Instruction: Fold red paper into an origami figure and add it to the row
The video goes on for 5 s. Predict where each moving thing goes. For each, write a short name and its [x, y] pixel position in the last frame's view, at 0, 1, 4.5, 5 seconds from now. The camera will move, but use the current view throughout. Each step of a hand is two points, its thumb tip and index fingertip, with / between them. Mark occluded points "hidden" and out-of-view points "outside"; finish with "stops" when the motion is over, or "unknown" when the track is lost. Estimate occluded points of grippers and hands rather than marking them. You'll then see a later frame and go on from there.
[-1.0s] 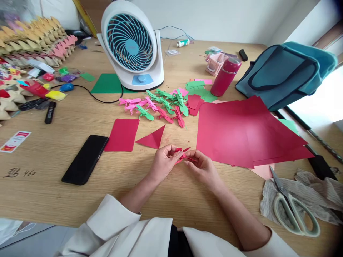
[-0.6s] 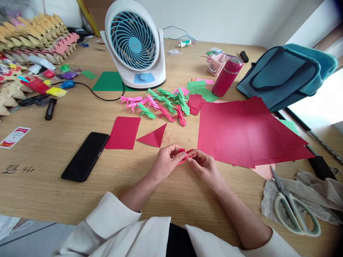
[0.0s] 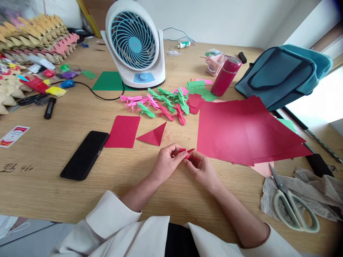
small red origami figure: [186, 153] [191, 148] [194, 147] [190, 152]
right hand: [182, 160]/[183, 162] [188, 155]/[190, 157] [190, 154]/[193, 156] [184, 159]/[186, 160]

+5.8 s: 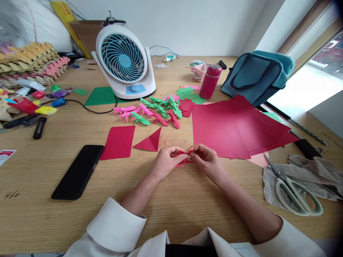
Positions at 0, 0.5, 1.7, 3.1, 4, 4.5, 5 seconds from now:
right hand: [188, 153]/[188, 153] [189, 154]/[191, 154] [188, 153]/[190, 157] [189, 155]/[192, 160] stops

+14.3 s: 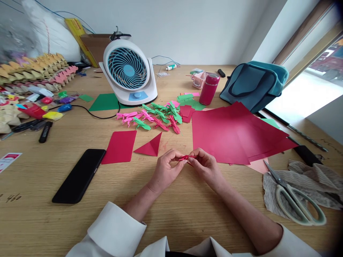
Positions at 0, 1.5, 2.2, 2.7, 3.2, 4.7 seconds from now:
right hand: [188, 158]/[190, 159] [196, 150]/[195, 153] [188, 162]/[190, 166] [188, 159]/[188, 156] [189, 158]/[188, 158] [187, 161]/[188, 162]

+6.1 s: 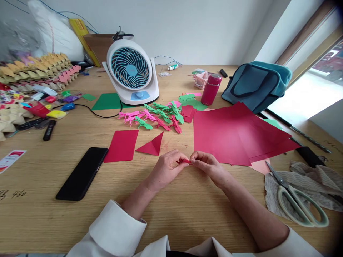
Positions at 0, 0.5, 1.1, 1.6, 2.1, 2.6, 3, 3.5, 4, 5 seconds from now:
right hand: [191, 159]/[192, 164] [191, 161]/[191, 165] [191, 162]/[191, 166] [191, 165]/[192, 166] [191, 166]/[192, 168] [188, 165]/[191, 168] [188, 166]/[189, 166] [188, 165]/[190, 167] [190, 164]/[192, 168] [190, 162]/[192, 167]

